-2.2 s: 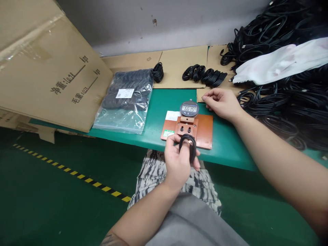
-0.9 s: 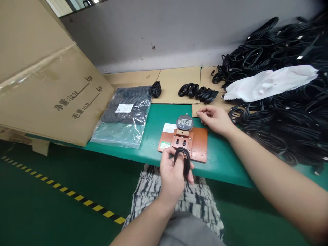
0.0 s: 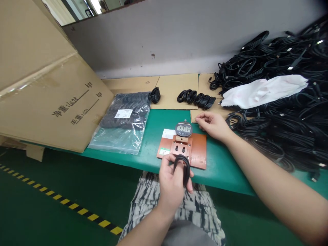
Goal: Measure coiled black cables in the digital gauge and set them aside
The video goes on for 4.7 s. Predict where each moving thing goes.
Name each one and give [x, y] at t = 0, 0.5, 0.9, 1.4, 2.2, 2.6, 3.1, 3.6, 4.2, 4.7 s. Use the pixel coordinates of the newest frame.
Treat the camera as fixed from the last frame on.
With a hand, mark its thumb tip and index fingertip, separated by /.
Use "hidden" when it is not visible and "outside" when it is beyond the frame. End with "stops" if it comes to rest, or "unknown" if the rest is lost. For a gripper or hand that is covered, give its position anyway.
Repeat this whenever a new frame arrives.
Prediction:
coiled black cable: [181, 169] [182, 176] [152, 164] [149, 167] [156, 170] [165, 172] [170, 173] [169, 171] [160, 167] [160, 160]
digital gauge on orange base: [182, 146] [182, 146] [182, 146] [172, 148] [165, 145] stops
left hand: [180, 158]/[177, 164] [180, 165]/[176, 169] [151, 158]/[154, 158] [148, 161]/[155, 159] [157, 166]/[163, 166] [169, 169]/[172, 167] [177, 174]/[176, 173] [173, 170]/[172, 169] [162, 165]/[165, 178] [162, 159]/[162, 175]
right hand: [195, 120]/[196, 122] [194, 120]/[196, 122] [193, 140]/[191, 135] [178, 166]/[171, 141] [173, 163]/[168, 135] [179, 161]/[175, 157] [176, 179]/[176, 174] [175, 183]/[183, 177] [175, 171]/[171, 169] [177, 146]/[181, 149]

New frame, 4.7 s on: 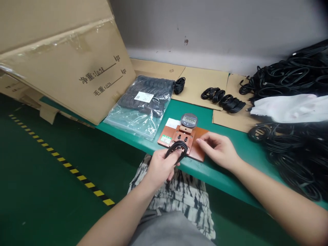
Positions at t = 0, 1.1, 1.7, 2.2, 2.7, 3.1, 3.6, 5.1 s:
coiled black cable: [177, 151] [178, 150] [178, 149] [178, 148] [178, 148] [177, 149] [168, 159] [158, 140]
left hand: [180, 150]/[176, 166] [181, 149]/[179, 161] [181, 148]/[178, 160] [180, 148]/[180, 160] [180, 148]/[180, 159] [180, 150]/[178, 164] [174, 161]/[175, 159] [154, 133]/[156, 131]

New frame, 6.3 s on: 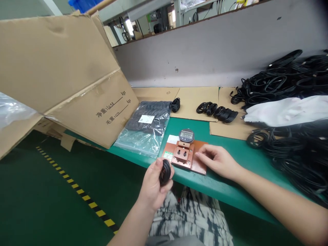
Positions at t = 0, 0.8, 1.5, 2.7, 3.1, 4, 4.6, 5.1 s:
coiled black cable: [165, 172] [158, 150] [183, 111] [176, 104] [175, 104] stops
coiled black cable: [201, 108] [201, 108] [201, 108] [201, 108] [201, 108] [194, 103] [171, 125] [171, 147]
left hand: [160, 156]/[166, 168] [154, 146]/[159, 138] [185, 115]/[184, 108] [173, 102]/[174, 101] [186, 104]/[186, 100] [197, 104]/[195, 106] [175, 121]/[177, 122] [174, 141]/[177, 143]

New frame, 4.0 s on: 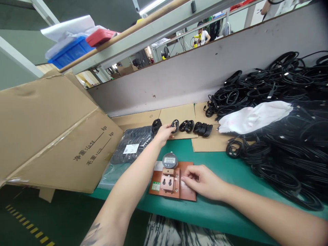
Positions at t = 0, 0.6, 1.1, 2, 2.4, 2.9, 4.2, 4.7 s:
coiled black cable: [175, 126] [152, 157] [153, 184] [152, 200] [149, 206] [150, 209] [155, 224] [156, 235]
left hand: [177, 126]/[176, 128] [155, 154]/[158, 153] [153, 178]/[158, 178] [153, 189]/[159, 187] [151, 195]/[154, 186] [153, 197]/[155, 188] [156, 212]/[165, 224] [159, 230]/[169, 235]

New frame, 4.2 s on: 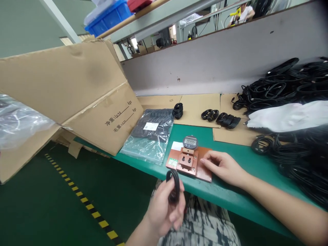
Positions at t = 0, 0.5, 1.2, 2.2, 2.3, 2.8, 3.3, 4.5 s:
coiled black cable: [173, 187] [174, 194] [181, 181] [182, 178] [181, 178] [181, 175] stops
left hand: [174, 178]/[183, 189] [179, 190]/[186, 197] [183, 176]/[187, 192] [185, 173]/[187, 190] [185, 173]/[187, 190] [185, 170]/[187, 187] [187, 170]/[189, 188] [187, 170]/[189, 189]

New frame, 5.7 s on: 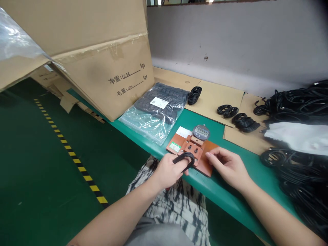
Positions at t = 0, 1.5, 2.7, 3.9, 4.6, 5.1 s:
coiled black cable: [184, 161] [177, 167] [178, 172] [203, 184] [205, 178] [208, 180]
left hand: [190, 158]/[187, 176] [187, 170]/[181, 164] [191, 169]/[187, 174] [198, 175]/[202, 174] [206, 188]/[204, 168] [206, 175]/[207, 175]
right hand: [207, 155]/[209, 161] [207, 153]/[207, 159] [207, 153]/[208, 159] [212, 181]/[200, 165] [211, 175]/[204, 169] [210, 173]/[205, 168]

